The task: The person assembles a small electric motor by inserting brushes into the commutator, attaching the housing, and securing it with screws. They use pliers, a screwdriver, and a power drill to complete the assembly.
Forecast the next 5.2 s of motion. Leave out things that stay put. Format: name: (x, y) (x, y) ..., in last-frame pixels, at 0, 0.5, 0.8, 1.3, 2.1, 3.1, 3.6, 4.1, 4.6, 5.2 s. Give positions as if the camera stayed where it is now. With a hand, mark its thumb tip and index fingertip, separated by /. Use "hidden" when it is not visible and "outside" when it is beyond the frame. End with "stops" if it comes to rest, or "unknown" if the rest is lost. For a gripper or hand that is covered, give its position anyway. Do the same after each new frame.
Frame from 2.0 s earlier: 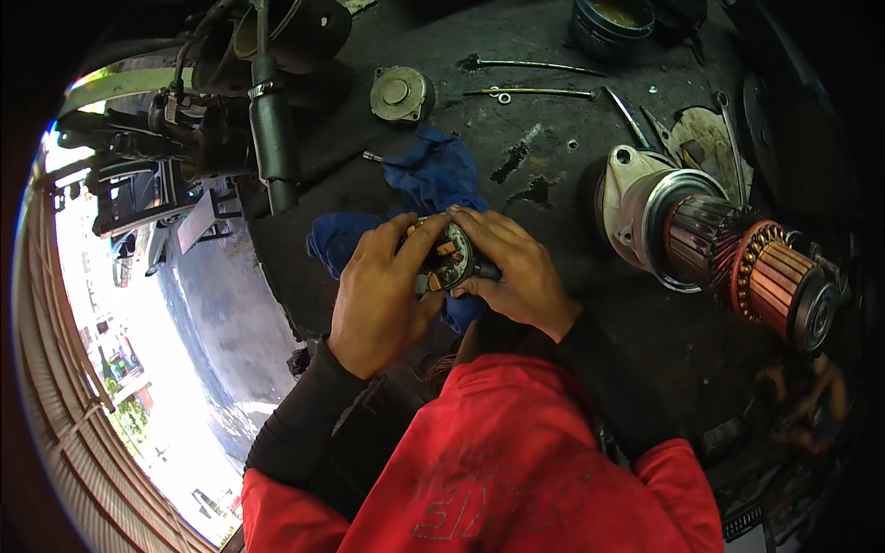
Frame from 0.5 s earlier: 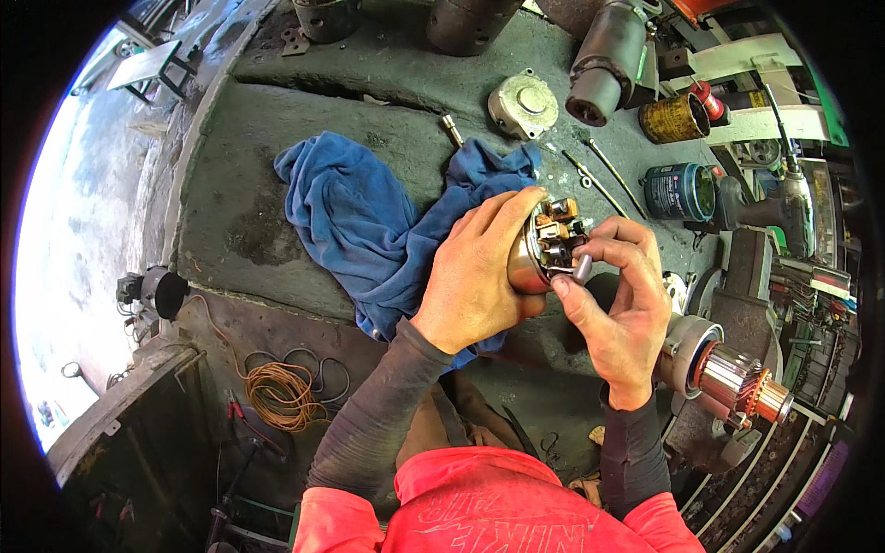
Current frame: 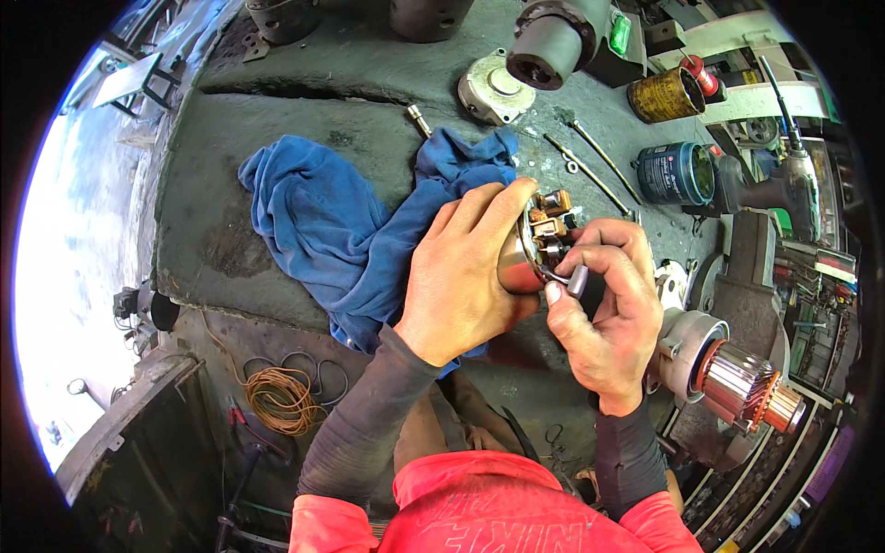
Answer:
cylindrical motor housing with brush holder: (539, 243) (542, 242) (523, 256) (512, 259) (505, 273) (496, 289) (482, 281) (480, 277) stops
left hand: (522, 284)/(527, 181) (527, 286)/(524, 180) (508, 296)/(524, 190) (500, 298)/(517, 197) (516, 299)/(501, 212) (503, 315)/(492, 226) (471, 342)/(477, 234) (452, 316)/(447, 263) (433, 320)/(471, 296) (443, 328)/(471, 280)
right hand: (549, 294)/(565, 269) (538, 301)/(584, 192) (521, 307)/(529, 218) (523, 317)/(525, 220) (511, 321)/(496, 247) (498, 328)/(517, 231) (492, 330)/(509, 225) (493, 332)/(504, 222) (489, 335)/(510, 222) (472, 327)/(527, 218)

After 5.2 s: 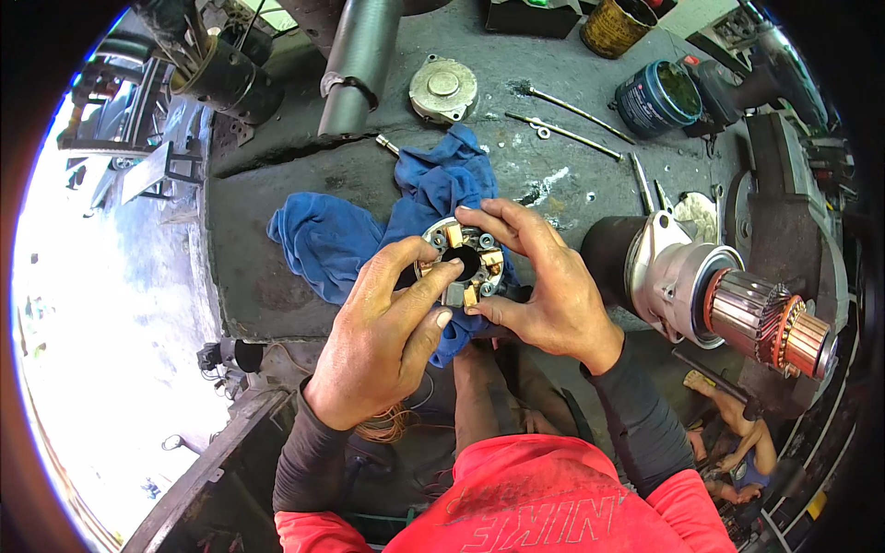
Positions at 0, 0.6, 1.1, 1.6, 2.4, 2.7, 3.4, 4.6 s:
left hand: (440, 316)/(451, 270) (436, 301)/(443, 267) (431, 288)/(431, 270) (440, 286)/(448, 262) (442, 309)/(451, 280) (453, 319)/(451, 280) (441, 309)/(461, 220) (469, 327)/(442, 228)
right hand: (477, 309)/(489, 202) (472, 301)/(488, 202) (470, 309)/(486, 203) (468, 310)/(483, 205) (475, 306)/(479, 202) (473, 309)/(488, 209) (469, 303)/(490, 235) (483, 320)/(493, 255)

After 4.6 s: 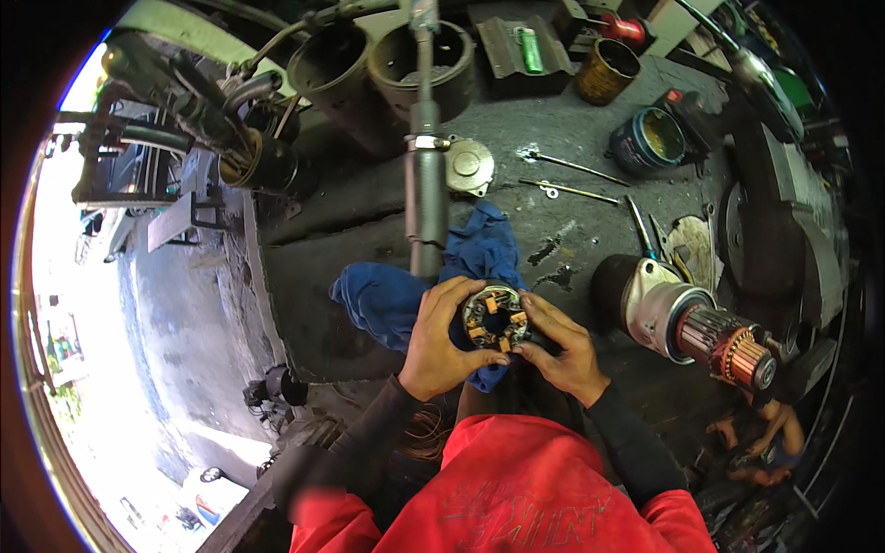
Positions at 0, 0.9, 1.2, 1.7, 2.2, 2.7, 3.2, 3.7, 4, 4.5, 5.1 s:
cylindrical motor housing with brush holder: (495, 321) (552, 409) (797, 464) (818, 376) (782, 322) (756, 295) (775, 343) (752, 299) (749, 291) (750, 281) (725, 336)
left hand: (506, 360)/(479, 287) (570, 486)/(528, 307) outside/(834, 296) (804, 443)/(842, 267) (797, 353)/(777, 208) (775, 236)/(768, 199) (783, 376)/(773, 208) (750, 358)/(774, 257) (744, 347)/(768, 253) (747, 335)/(767, 253) (721, 376)/(714, 252)
right hand: (516, 352)/(520, 302) (563, 450)/(639, 382) unknown

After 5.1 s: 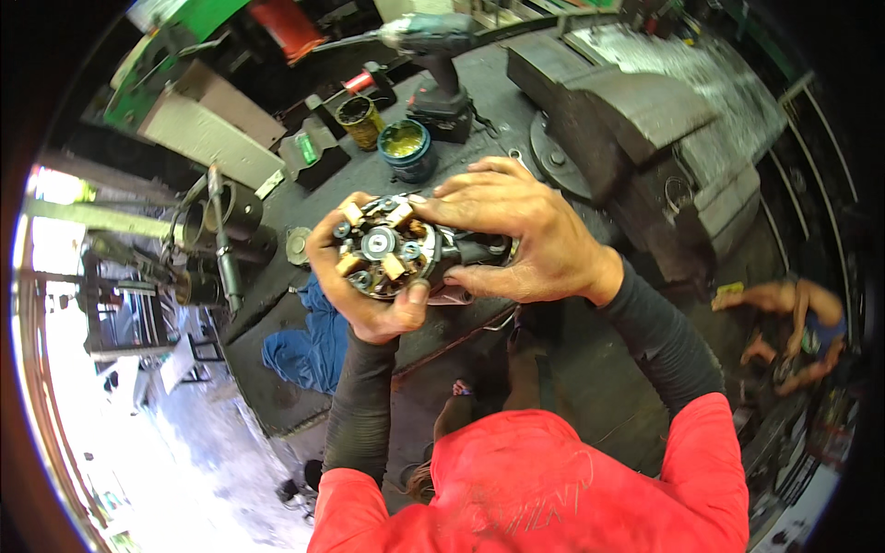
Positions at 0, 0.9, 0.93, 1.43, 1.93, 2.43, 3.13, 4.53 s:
cylindrical motor housing with brush holder: (387, 249) (378, 254) (386, 252) (385, 248) (395, 248) (416, 255) (419, 253) (413, 261)
left hand: (423, 282)/(335, 206) (316, 273)/(290, 185) (321, 272)/(289, 182) (413, 300)/(340, 191) (430, 300)/(360, 200) (460, 318)/(376, 210) (480, 310)/(387, 201) (475, 304)/(390, 207)
right hand: (461, 279)/(419, 210) (457, 258)/(417, 230) (460, 260)/(417, 226) (474, 277)/(431, 217) (446, 293)/(431, 218) (457, 294)/(448, 225) (437, 321)/(421, 256) (426, 225)/(384, 208)

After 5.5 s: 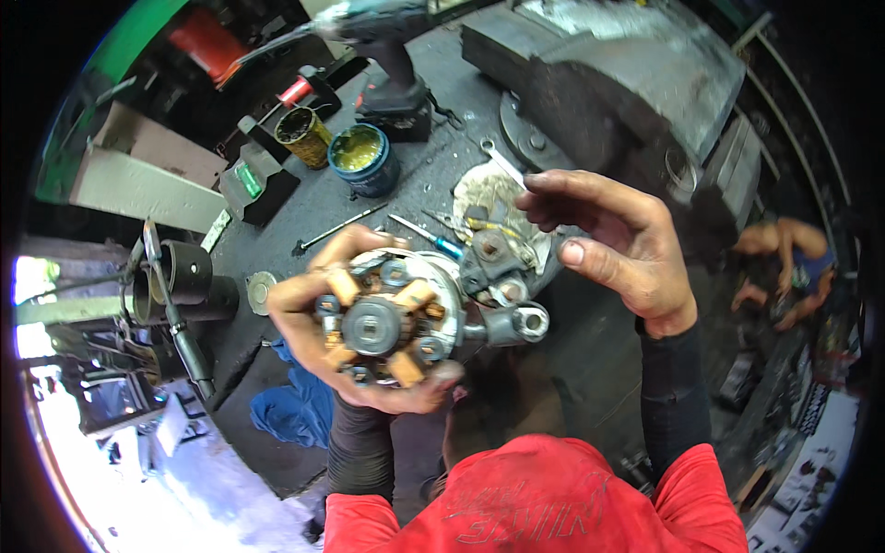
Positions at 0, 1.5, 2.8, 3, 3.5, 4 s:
cylindrical motor housing with brush holder: (387, 321) (387, 313) (422, 272) (423, 264) (397, 308) (400, 310)
left hand: (465, 368)/(317, 266) (437, 380)/(361, 237) (465, 342)/(374, 224) (460, 337)/(368, 217) (445, 369)/(361, 246) (433, 376)/(345, 274)
right hand: (564, 254)/(533, 179) (499, 331)/(450, 223) (495, 250)/(461, 204) (497, 243)/(465, 198) (484, 289)/(442, 242) (490, 270)/(444, 213)

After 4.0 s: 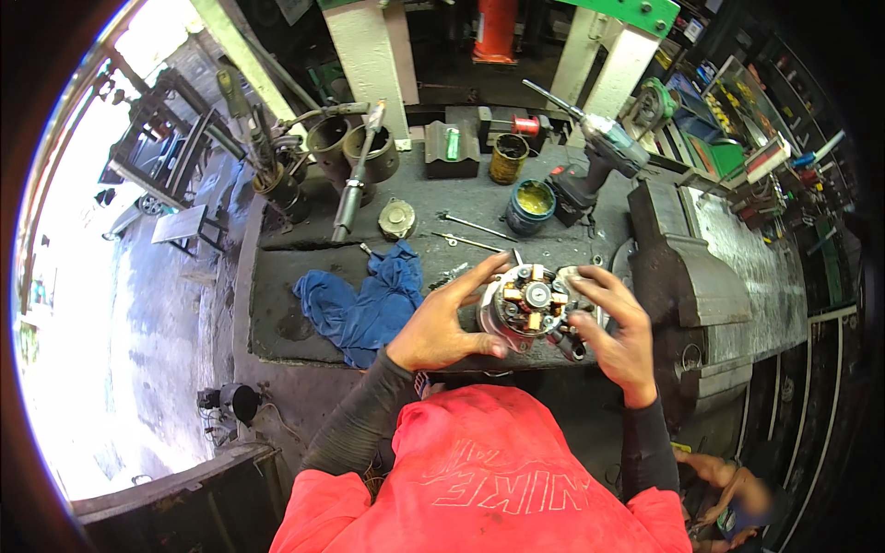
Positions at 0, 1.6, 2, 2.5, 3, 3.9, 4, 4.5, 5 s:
cylindrical motor housing with brush holder: (530, 301) (529, 301) (529, 301) (529, 301) (512, 307) (523, 301) stops
blue cloth rag: (362, 304) (369, 294) (395, 289) stops
yellow-handled pliers: (567, 301) (567, 301) (567, 301) (567, 301) (567, 301) (712, 293) (693, 303) (676, 352) (647, 331)
left hand: (506, 346)/(498, 262) (336, 299)/(345, 288) (374, 300)/(376, 291) (504, 356)/(483, 259) (528, 356)/(512, 263) (520, 365)/(533, 263) (523, 355)/(531, 261) (521, 341)/(537, 259) (529, 340)/(545, 261)
right hand: (574, 320)/(577, 280) (341, 322)/(342, 325) (383, 351)/(374, 335) (632, 344)/(635, 331) (549, 348)/(562, 322) (726, 289)/(737, 239) (700, 287)/(706, 253) (699, 339)/(708, 326) (762, 402)/(722, 306)

